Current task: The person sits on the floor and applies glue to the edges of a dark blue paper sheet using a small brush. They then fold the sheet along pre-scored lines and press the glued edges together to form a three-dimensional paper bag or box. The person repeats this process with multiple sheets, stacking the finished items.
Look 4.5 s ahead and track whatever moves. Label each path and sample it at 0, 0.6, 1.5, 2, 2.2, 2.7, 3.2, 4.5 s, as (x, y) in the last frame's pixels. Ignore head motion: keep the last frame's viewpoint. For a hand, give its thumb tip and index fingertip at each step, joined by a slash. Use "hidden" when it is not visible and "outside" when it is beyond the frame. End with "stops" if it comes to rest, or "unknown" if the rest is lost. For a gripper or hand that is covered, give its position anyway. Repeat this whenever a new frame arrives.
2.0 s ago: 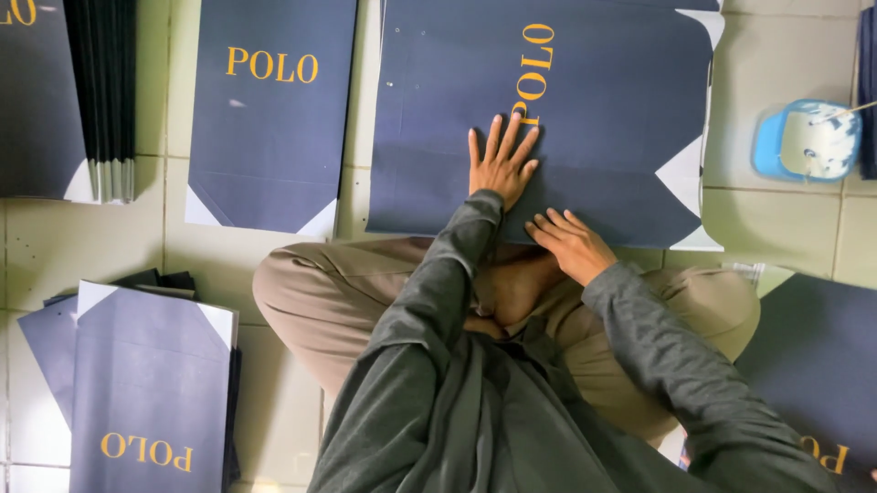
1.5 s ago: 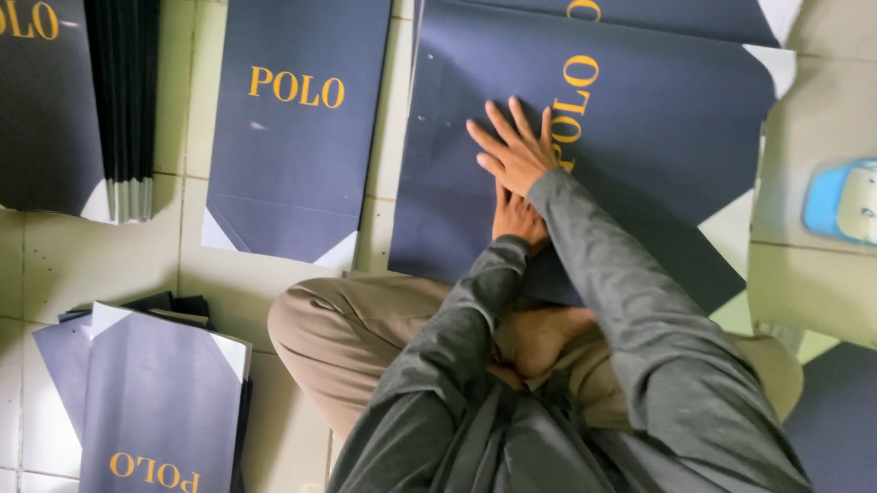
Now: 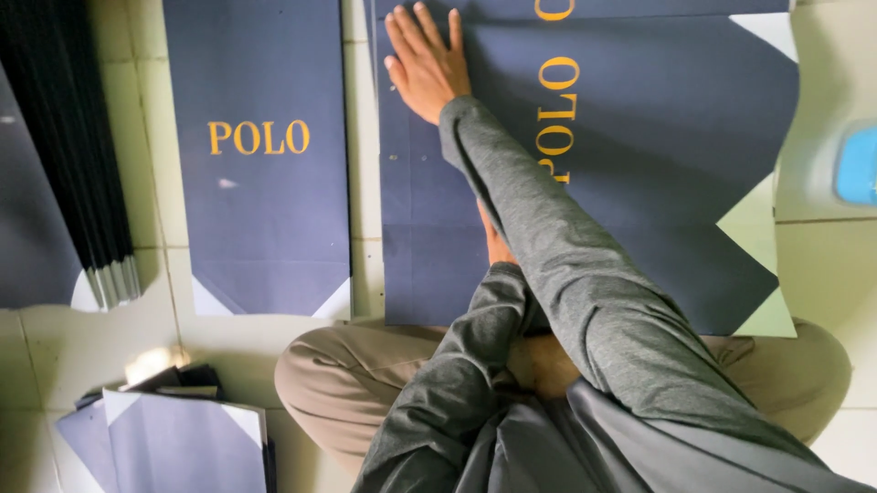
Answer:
dark blue POLO paper bag: (582, 171) (586, 170) (584, 179) (581, 179) (594, 175) (591, 181) (569, 179) (578, 191)
left hand: (564, 228)/(555, 194) (556, 213)/(541, 182) (552, 214)/(536, 175) (556, 214)/(542, 174) (548, 218)/(533, 177) (537, 214)/(521, 180) (548, 214)/(533, 175) (515, 204)/(505, 170)
right hand: (387, 56)/(388, 15) (406, 53)/(388, 14) (711, 54)/(724, 18) (640, 42)/(661, 10) (482, 52)/(489, 17) (420, 53)/(407, 23) (770, 47)/(774, 17) (726, 216)/(745, 173)

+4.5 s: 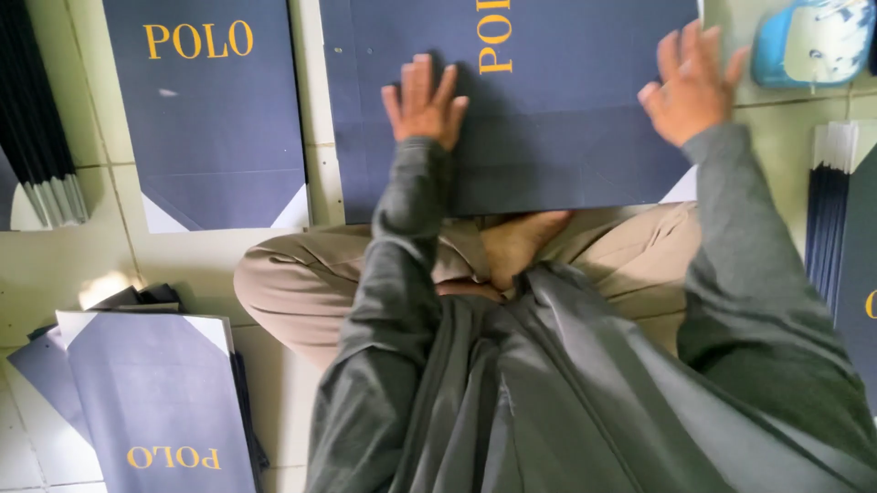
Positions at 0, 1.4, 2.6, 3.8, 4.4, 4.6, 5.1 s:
dark blue POLO paper bag: (514, 82) (505, 56) (494, 51) (498, 16) outside outside (416, 11)
stack of dark blue POLO paper bags: outside outside outside outside (491, 31) (489, 29) (429, 41)
left hand: (457, 103)/(444, 66) (316, 98)/(314, 100) (347, 168)/(326, 159) (333, 139)/(317, 131) (325, 90)/(297, 94) (319, 88)/(292, 96) (266, 109)/(233, 120)

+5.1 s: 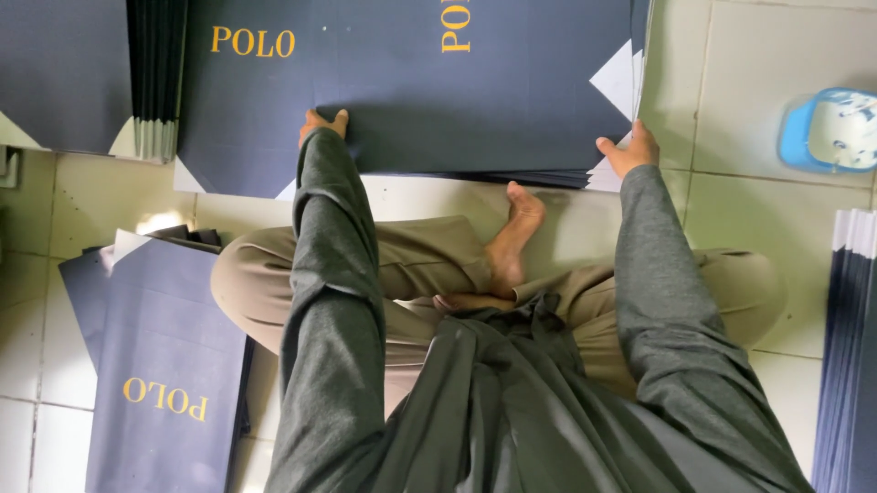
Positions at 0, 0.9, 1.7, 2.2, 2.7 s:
dark blue POLO paper bag: (477, 62) (447, 68) (489, 28) (501, 19) (507, 55)
stack of dark blue POLO paper bags: (482, 85) (459, 46) (477, 18) outside outside
left hand: (344, 112)/(315, 117) (362, 55)/(339, 57) (355, 80)/(332, 49) (360, 71)/(345, 58) (352, 77)/(342, 75)
right hand: (598, 141)/(638, 122) (561, 157)/(594, 141) (608, 94)/(642, 71) (623, 94)/(655, 77) (662, 95)/(669, 97)

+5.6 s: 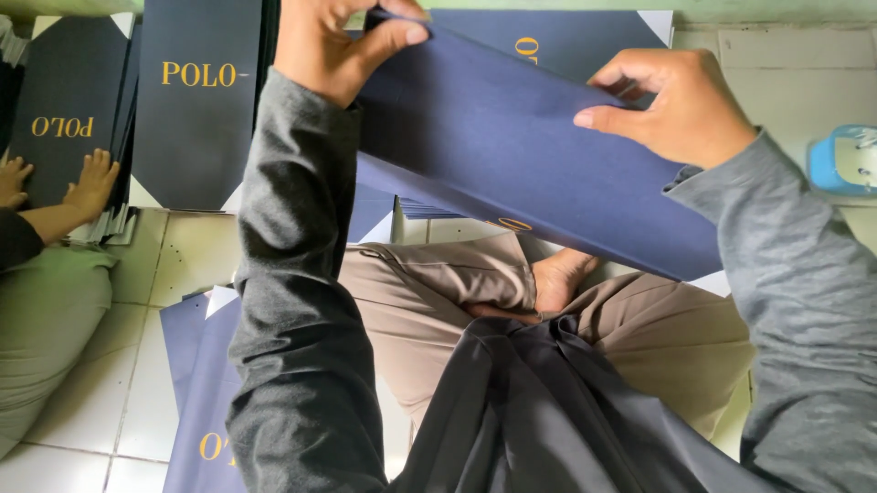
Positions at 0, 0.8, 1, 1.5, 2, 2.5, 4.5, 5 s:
dark blue POLO paper bag: (548, 157) (521, 190) (535, 188) (549, 199) (541, 203) (542, 191) hidden (558, 99)
left hand: (430, 25)/(415, 27) (443, 161)/(437, 171) (431, 169)/(429, 177) (530, 184)/(509, 175) (532, 178)/(512, 177) (554, 178)/(547, 177) unknown
right hand: (578, 120)/(590, 98) (580, 204)/(575, 168) (569, 182)/(603, 177) (572, 188)/(590, 171) (586, 179)/(598, 163) (641, 171)/(658, 168) unknown

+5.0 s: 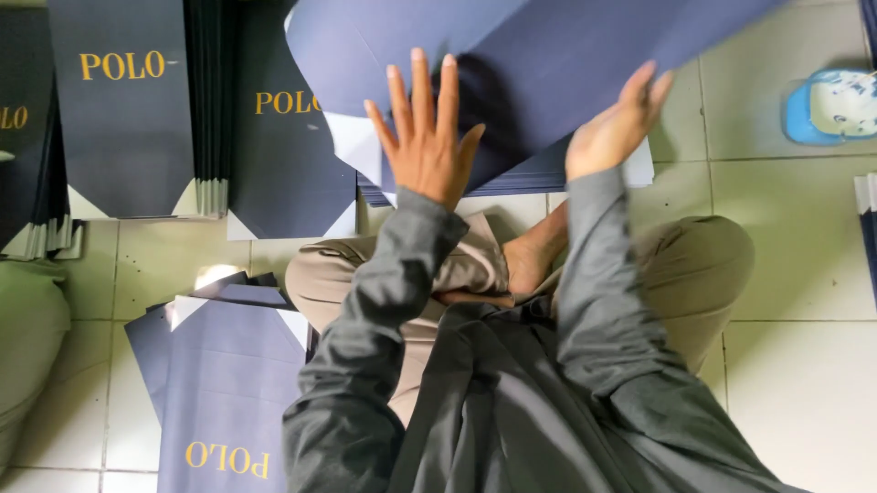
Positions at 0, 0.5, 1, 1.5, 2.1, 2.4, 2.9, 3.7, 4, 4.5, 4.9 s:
dark blue POLO paper bag: (514, 68) (518, 88) (514, 103) (515, 112) (522, 106) (518, 104) (503, 122) (506, 114) (514, 115) (506, 117) (503, 108)
left hand: (479, 128)/(445, 62) (496, 154)/(479, 125) (497, 152)/(481, 122) (498, 169)/(482, 139) (503, 184)/(488, 156) (500, 181)/(483, 153) (500, 168)/(484, 141) (496, 170)/(480, 143) (498, 193)/(484, 170) (496, 175)/(481, 146) (371, 149)/(348, 132)
right hand: (653, 69)/(672, 71) (545, 190)/(564, 196) (516, 178)/(513, 159) (467, 47)/(473, 19) (394, 30)/(387, 11) (387, 24)/(380, 9) (616, 30)/(619, 7) (454, 48)/(463, 20) (361, 41)/(357, 20) (587, 110)/(595, 90) (646, 129)/(655, 121)

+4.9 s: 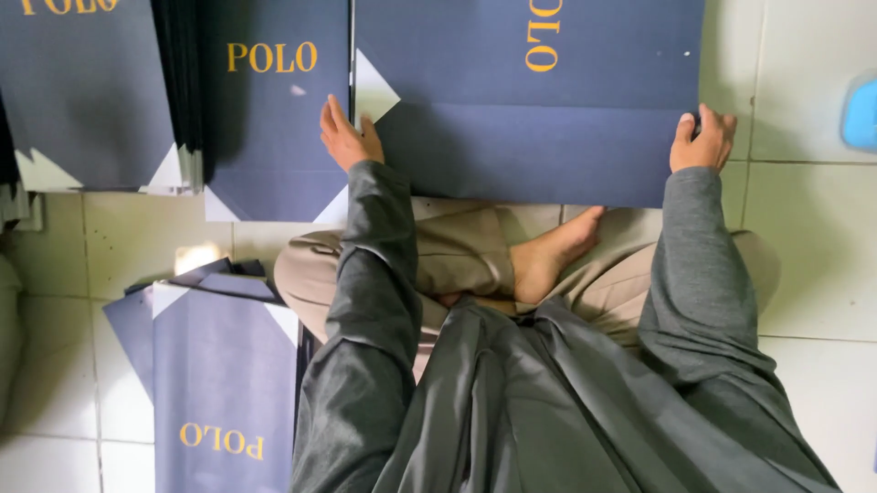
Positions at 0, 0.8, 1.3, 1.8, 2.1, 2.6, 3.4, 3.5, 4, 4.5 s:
dark blue POLO paper bag: (528, 75) (546, 80) (533, 83) (520, 78) (530, 76) (528, 82) (527, 95) (528, 98) (525, 78) (517, 48)
left hand: (368, 114)/(340, 94) (343, 98)/(341, 95) (331, 98)/(334, 99) (327, 98)/(330, 95) (343, 127)/(325, 112) (478, 180)/(478, 149) (466, 150)/(475, 165) (470, 138)/(473, 152) (466, 143)/(475, 156) (453, 154)/(453, 171)
right hand: (692, 113)/(705, 102) (740, 92)/(740, 95) (585, 100)/(591, 57) (533, 86)/(532, 81) (534, 82)/(533, 80) (535, 128)/(506, 128) (526, 143)/(510, 140) (527, 146)/(511, 141) (526, 149)/(521, 122) outside

